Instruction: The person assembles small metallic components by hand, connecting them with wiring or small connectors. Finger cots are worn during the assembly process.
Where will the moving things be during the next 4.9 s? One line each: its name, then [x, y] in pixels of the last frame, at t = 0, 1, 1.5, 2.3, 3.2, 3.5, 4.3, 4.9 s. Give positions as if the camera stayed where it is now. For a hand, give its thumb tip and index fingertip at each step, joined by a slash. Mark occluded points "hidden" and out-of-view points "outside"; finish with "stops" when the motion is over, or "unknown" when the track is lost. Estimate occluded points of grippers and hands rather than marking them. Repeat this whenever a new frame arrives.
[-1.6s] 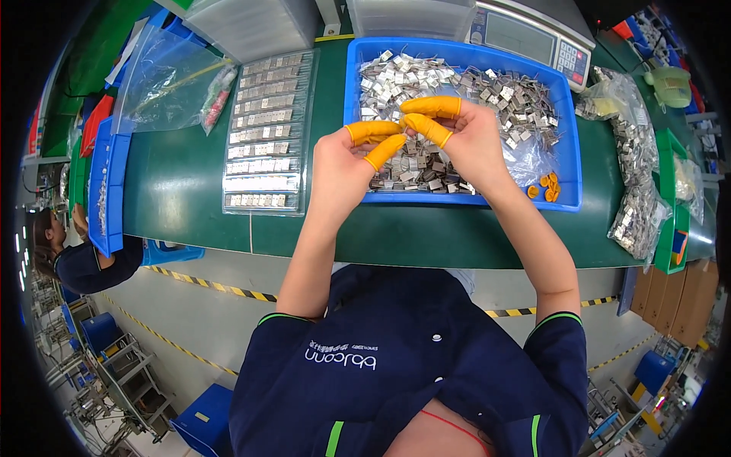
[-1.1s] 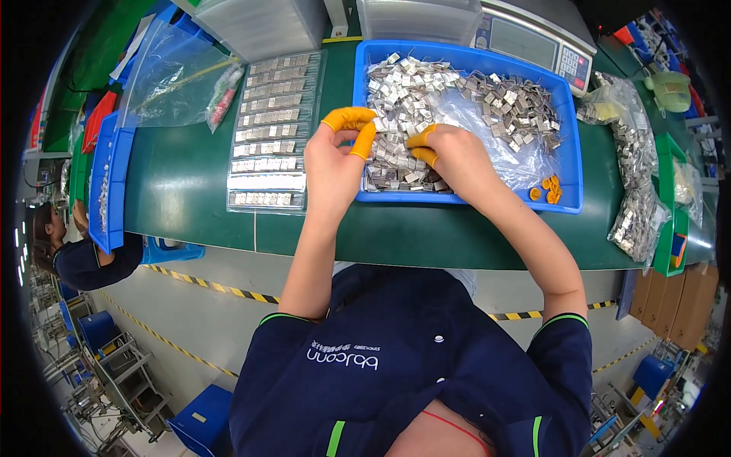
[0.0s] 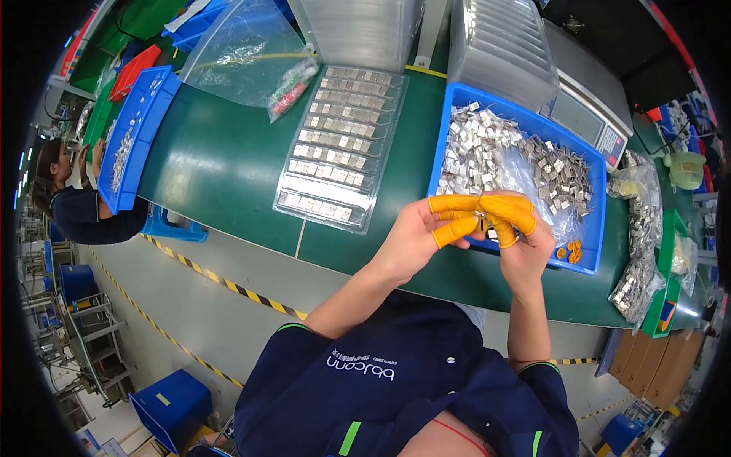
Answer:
small metal shell: [479, 214] [436, 230] [448, 273] [468, 280] [451, 257] [452, 253] [461, 254] [450, 248]
small white wired connector: [484, 223] [505, 198] [507, 230] [504, 234] [507, 239] [508, 242] [473, 253] [457, 252]
left hand: [468, 219]/[477, 202] [434, 240]/[441, 225] [449, 286]/[449, 268] [464, 291]/[466, 275] [453, 270]/[451, 256] [444, 263]/[443, 244] [455, 264]/[460, 243] [446, 240]/[443, 216]
right hand: [491, 216]/[488, 202] [512, 209]/[514, 190] [513, 237]/[514, 221] [511, 243]/[510, 227] [510, 247]/[512, 230] [510, 251]/[510, 231] [480, 263]/[482, 242] [464, 260]/[467, 244]

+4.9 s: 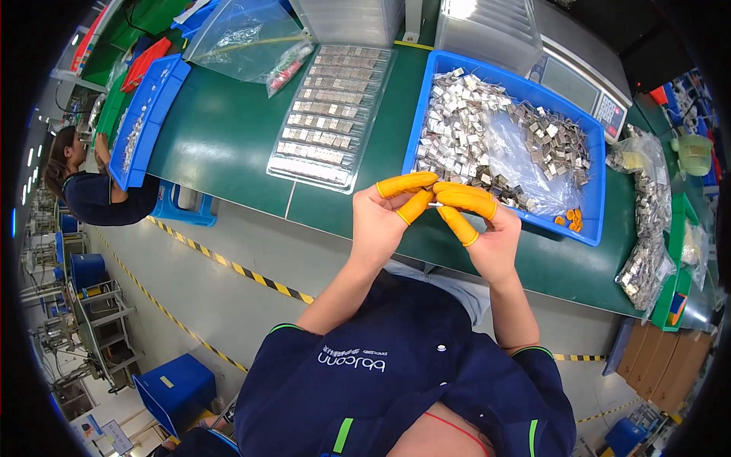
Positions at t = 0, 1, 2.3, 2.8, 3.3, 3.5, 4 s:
small metal shell: [432, 202] [463, 177] [472, 202] [472, 206] [472, 215] [483, 228] [480, 222]
small white wired connector: [437, 205] [470, 179] [474, 208] [473, 213] [473, 222] [484, 234] [479, 229]
left hand: [427, 192]/[424, 170] [450, 187]/[453, 168] [459, 205]/[467, 190] [458, 209]/[466, 194] [459, 217]/[467, 201] [469, 229]/[479, 214] [464, 222]/[473, 208]
right hand: [446, 213]/[447, 195] [481, 188]/[481, 170] [465, 222]/[466, 189] [465, 229]/[467, 191] [464, 239]/[467, 197] [478, 249]/[476, 206] [472, 243]/[473, 202]

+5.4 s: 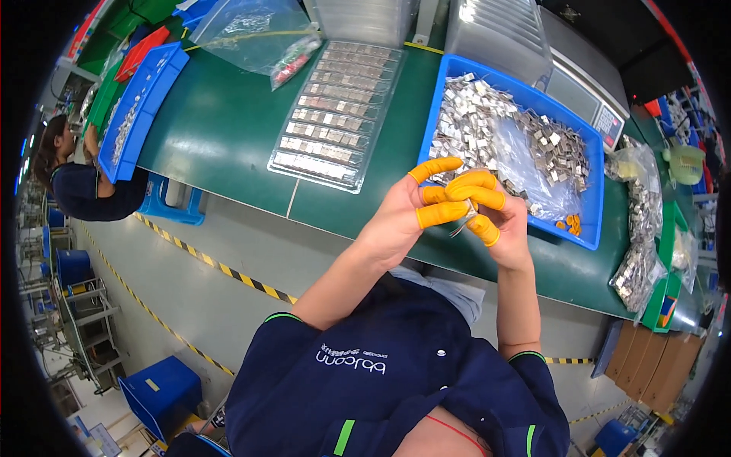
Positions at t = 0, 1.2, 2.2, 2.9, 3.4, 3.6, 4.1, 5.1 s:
small metal shell: hidden hidden hidden [472, 140] [460, 151] [468, 157] [469, 161] [563, 156]
small white wired connector: hidden hidden [486, 144] [486, 146] [481, 146] [477, 153] [480, 162] [565, 158]
left hand: [459, 207]/[456, 164] [438, 168]/[441, 163] [466, 147]/[468, 129] [467, 151]/[463, 135] [451, 157]/[445, 147] [464, 167]/[460, 162] [463, 172]/[463, 165] [441, 164]/[447, 155]
right hand: [462, 224]/[455, 193] [489, 148]/[486, 134] [499, 148]/[495, 136] [491, 161]/[486, 147] [486, 158]/[482, 142] [485, 161]/[484, 145] [494, 169]/[487, 154] [564, 167]/[566, 151]

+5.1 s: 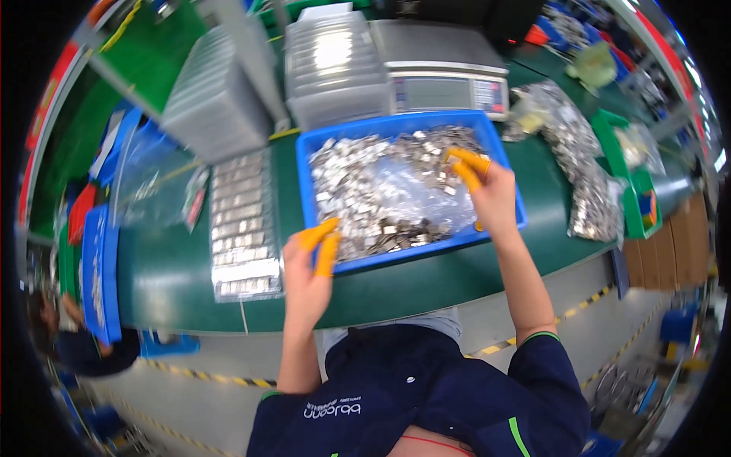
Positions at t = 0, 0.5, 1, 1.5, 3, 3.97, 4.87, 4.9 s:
small metal shell: hidden hidden hidden hidden [301, 236] [343, 239] [349, 274] [349, 276]
small white wired connector: hidden hidden hidden hidden [359, 207] [347, 233] [359, 278] [357, 281]
left hand: [331, 243]/[333, 232] [331, 249]/[311, 223] [318, 239]/[306, 218] [304, 232]/[306, 216] [301, 242]/[292, 227] [338, 254]/[330, 235] [348, 276]/[332, 237] [349, 279]/[331, 235]
right hand: [455, 171]/[451, 154] [378, 236]/[370, 214] [349, 209]/[350, 198] [329, 233]/[324, 219] [368, 211]/[361, 201] [358, 236]/[351, 223] [361, 277]/[354, 260] [359, 282]/[349, 262]

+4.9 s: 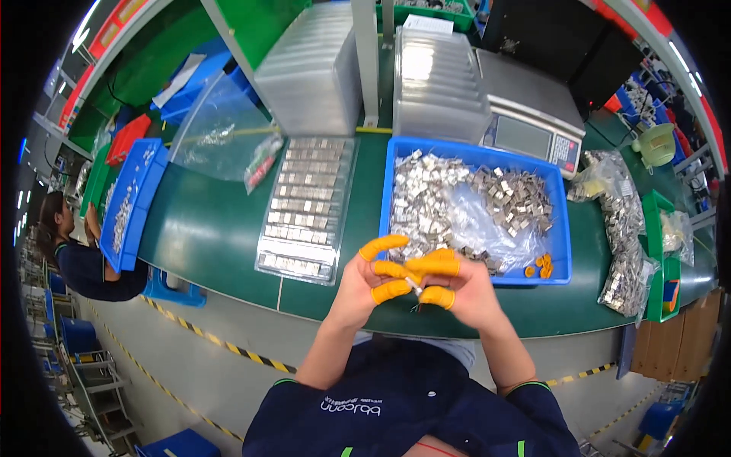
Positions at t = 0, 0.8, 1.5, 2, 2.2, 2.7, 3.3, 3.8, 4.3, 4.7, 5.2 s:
small white wired connector: hidden hidden [431, 214] [464, 184] [467, 194] [459, 214] [453, 220] [451, 221] [455, 251] hidden hidden
small metal shell: hidden hidden hidden hidden hidden [425, 222] [438, 217] [439, 220] [453, 245] hidden hidden
left hand: [409, 286]/[402, 240] [399, 228]/[402, 214] [426, 227]/[419, 206] [427, 225]/[428, 210] [417, 230]/[416, 221] [417, 227]/[419, 215] [437, 226]/[434, 214] [434, 227]/[435, 216] [441, 249]/[447, 242] [409, 224]/[405, 206] [404, 246]/[400, 235]
right hand: [421, 292]/[417, 271] [460, 223]/[457, 203] [437, 219]/[434, 207] [465, 195]/[462, 180] [474, 201]/[468, 187] [465, 216]/[463, 198] [459, 227]/[454, 210] [463, 224]/[461, 210] [452, 265]/[444, 239] [512, 196]/[519, 174] [432, 247]/[429, 238]

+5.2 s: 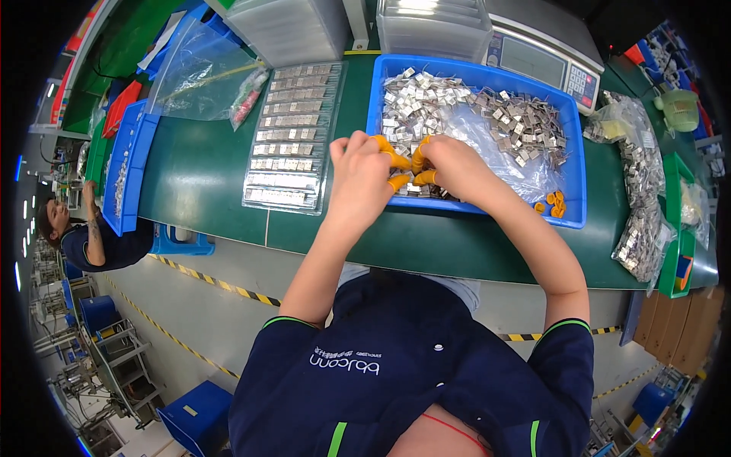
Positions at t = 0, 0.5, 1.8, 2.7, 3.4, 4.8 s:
small metal shell: hidden hidden [393, 158] [417, 183] [475, 215] hidden
small white wired connector: hidden hidden [417, 157] [426, 190] [475, 221] hidden
left hand: [395, 174]/[390, 162] [412, 173]/[409, 158] [387, 176]/[382, 154] [413, 192]/[410, 172] [439, 221]/[437, 188] [393, 172]/[395, 160]
right hand: [428, 176]/[425, 166] [434, 145]/[429, 135] [434, 166]/[431, 155] [432, 202]/[439, 181] [462, 236]/[469, 202] [441, 134]/[434, 124]

